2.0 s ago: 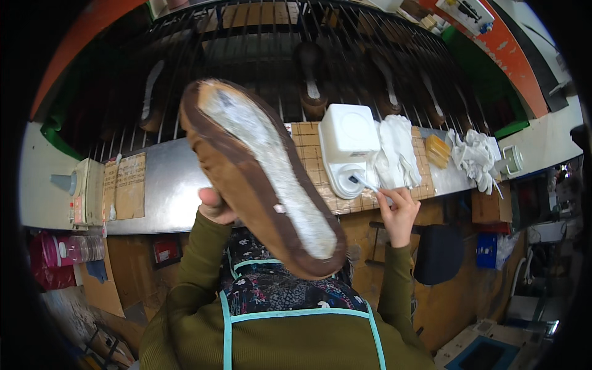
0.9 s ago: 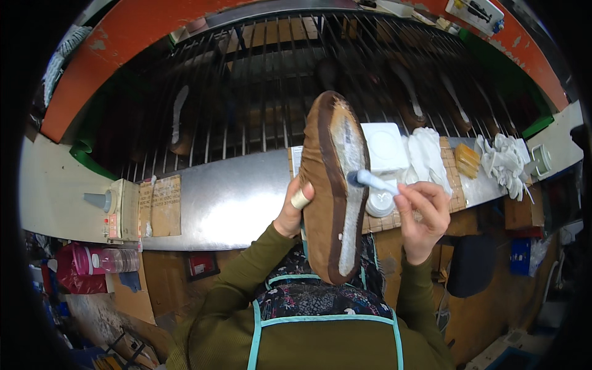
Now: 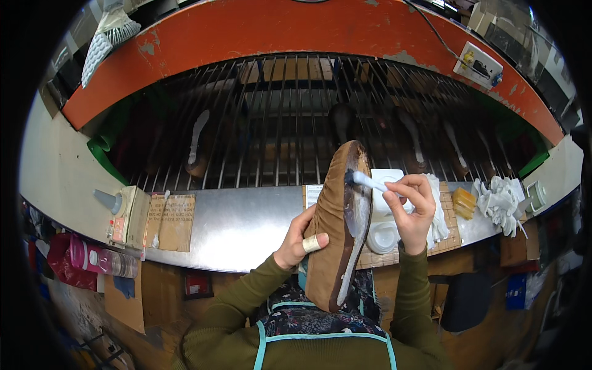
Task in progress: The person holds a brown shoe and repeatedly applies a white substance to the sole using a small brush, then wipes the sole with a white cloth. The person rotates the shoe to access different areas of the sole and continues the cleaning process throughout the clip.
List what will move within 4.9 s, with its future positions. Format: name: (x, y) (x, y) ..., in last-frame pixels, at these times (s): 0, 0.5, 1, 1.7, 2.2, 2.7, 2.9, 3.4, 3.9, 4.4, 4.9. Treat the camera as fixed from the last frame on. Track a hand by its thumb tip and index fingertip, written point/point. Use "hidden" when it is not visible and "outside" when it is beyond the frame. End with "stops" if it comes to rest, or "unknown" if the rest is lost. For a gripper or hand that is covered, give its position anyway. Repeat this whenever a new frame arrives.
brown suede shoe: (339, 227) (338, 228) (334, 233) (336, 235) (318, 230) (314, 231) (314, 231) (317, 224) (316, 216) (318, 222) (280, 268)
small pale blue brush: (373, 184) (377, 190) (373, 217) (368, 231) (359, 258) (349, 236) (351, 226) (355, 238) (363, 257) (366, 251) (325, 251)
left hand: (326, 238)/(334, 201) (328, 220)/(341, 200) (323, 208)/(338, 198) (322, 209)/(340, 203) (298, 215)/(314, 204) (304, 221)/(307, 202) (307, 222)/(309, 200) (308, 210)/(310, 191) (305, 191)/(310, 181) (307, 182)/(324, 185) (307, 251)/(323, 230)
right hand: (383, 193)/(388, 184) (387, 198)/(390, 188) (384, 219)/(387, 209) (380, 230)/(384, 221) (367, 266)/(367, 260) (359, 248)/(362, 241) (361, 239)/(366, 231) (364, 246)/(367, 238) (370, 263)/(373, 254) (374, 256)/(377, 246) (332, 250)/(328, 238)

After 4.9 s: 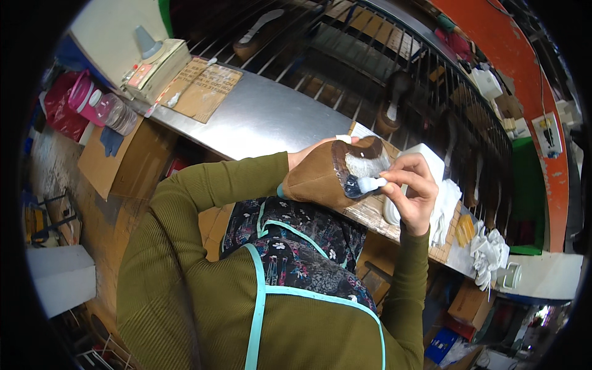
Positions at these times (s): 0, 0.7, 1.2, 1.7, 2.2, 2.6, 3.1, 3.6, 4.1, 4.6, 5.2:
brown suede shoe: (331, 173) (314, 203) (324, 99) (320, 58) (339, 51) stops
brown suede shoe: (392, 104) (392, 104) (392, 104) (392, 104) (398, 110) (359, 163) (387, 138) (367, 146) (405, 171) (410, 175) (414, 179)
small pale blue brush: (372, 184) (338, 194) (464, 197) (400, 119) (419, 94) (450, 183) (411, 224) (404, 230) (427, 208) (443, 162) (453, 157)
left hand: (359, 174)/(377, 165) (326, 191)/(339, 221) (309, 90)/(324, 102) (301, 61)/(310, 61) (339, 99)/(342, 112) (324, 172)/(361, 145) (331, 151)/(399, 121) (356, 120)/(365, 81) (387, 164)/(394, 160) (393, 176)/(400, 173) (395, 179)/(404, 177)
right hand: (378, 187)/(382, 173) (353, 187)/(348, 169) (461, 203)/(458, 188) (403, 133)/(392, 140) (397, 106)/(414, 113) (422, 192)/(422, 199) (415, 232)/(417, 231) (410, 236)/(402, 239) (425, 220)/(437, 214) (441, 178)/(450, 170) (454, 169)/(462, 161)

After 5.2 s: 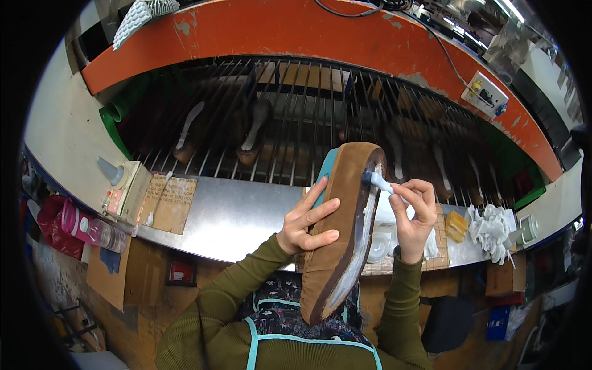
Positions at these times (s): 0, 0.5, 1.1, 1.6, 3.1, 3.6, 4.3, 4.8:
brown suede shoe: (342, 231) (340, 225) (333, 218) (333, 218) (318, 207) (322, 208) (329, 204) (342, 206)
small pale blue brush: (384, 185) (373, 213) (357, 243) (369, 225) (352, 226) (354, 235) (365, 249) (379, 233)
left hand: (336, 232)/(335, 232) (336, 222)/(333, 222) (331, 214)/(327, 210) (330, 213)/(325, 205) (320, 207)/(321, 200) (321, 204)/(325, 195) (326, 194)/(328, 169) (337, 197)/(339, 164)
right hand: (390, 195)/(393, 185) (381, 220)/(382, 210) (364, 248)/(367, 237) (370, 245)/(375, 232) (361, 240)/(362, 231) (361, 245)/(363, 235) (369, 256)/(371, 246) (382, 242)/(386, 230)

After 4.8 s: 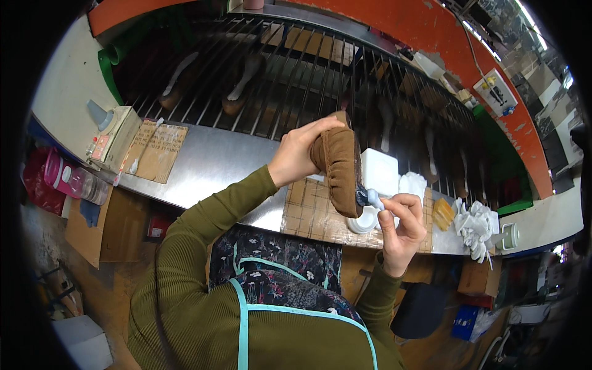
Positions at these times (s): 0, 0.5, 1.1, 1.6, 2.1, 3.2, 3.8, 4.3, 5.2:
brown suede shoe: (339, 166) (342, 164) (350, 178) (314, 186) (307, 159) (312, 175) (315, 180) (298, 171) (351, 190)
small pale blue brush: (375, 199) (381, 184) (379, 170) (370, 218) (335, 198) (339, 203) (372, 229) (381, 228) (371, 209)
left hand: (333, 157)/(342, 124) (338, 164)/(343, 126) (331, 227)/(356, 170) (306, 235)/(330, 202) (307, 160)/(303, 149) (309, 179)/(312, 175) (313, 174)/(314, 157) (255, 142)/(313, 142) (337, 202)/(344, 166)
right hand: (377, 210)/(382, 198) (381, 197)/(385, 183) (377, 178)/(383, 164) (380, 207)/(380, 198) (342, 208)/(344, 199) (349, 211)/(351, 202) (373, 238)/(373, 231) (387, 234)/(388, 233) (375, 220)/(383, 211)

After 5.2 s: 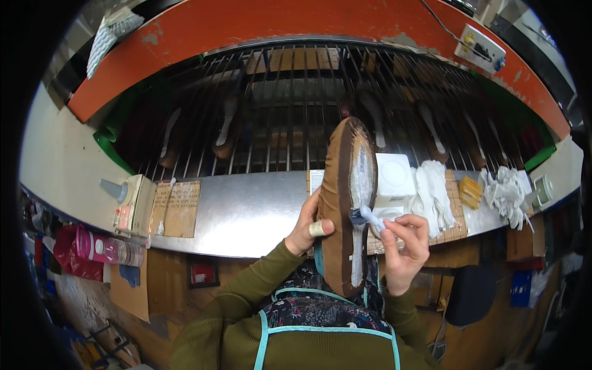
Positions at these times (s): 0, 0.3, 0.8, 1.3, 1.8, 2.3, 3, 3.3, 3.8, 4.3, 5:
brown suede shoe: (349, 205) (345, 214) (343, 213) (340, 212) (339, 214) (337, 224) (320, 226) (316, 225) (317, 218) (319, 210) (326, 216)
small pale blue brush: (373, 220) (367, 197) (372, 152) (370, 170) (366, 196) (365, 189) (342, 227) (342, 210) (350, 229) (362, 245) (363, 227)
left hand: (331, 226)/(340, 181) (340, 241)/(338, 188) unknown
right hand: (380, 231)/(386, 220) (375, 212)/(379, 202) (386, 167)/(388, 159) (379, 179)/(382, 170) (375, 204)/(378, 194) (375, 204)/(377, 196) (351, 237)/(353, 230) (351, 221)/(353, 212) (358, 238)/(358, 230) (370, 253)/(371, 243) (371, 230)/(370, 220)

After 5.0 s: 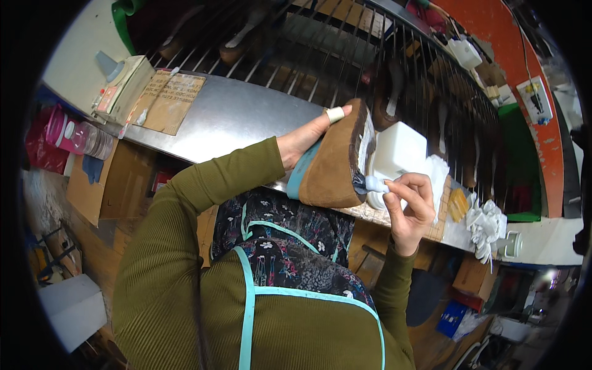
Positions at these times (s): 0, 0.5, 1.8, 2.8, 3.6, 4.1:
brown suede shoe: (335, 159) (310, 183) (316, 226) (315, 216) (339, 130) (346, 135)
small pale blue brush: (376, 185) (349, 188) (321, 186) (405, 199) (395, 210) (393, 105)
left hand: (349, 106)/(362, 131) (335, 139)/(358, 168) (329, 190)/(348, 230) (327, 177)/(349, 218) (321, 96)/(348, 111) (330, 95)/(358, 112)
right hand: (382, 191)/(387, 181) (351, 182)/(354, 168) (333, 187)/(329, 175) (405, 205)/(405, 196) (403, 215)/(398, 219) (404, 121)/(410, 116)

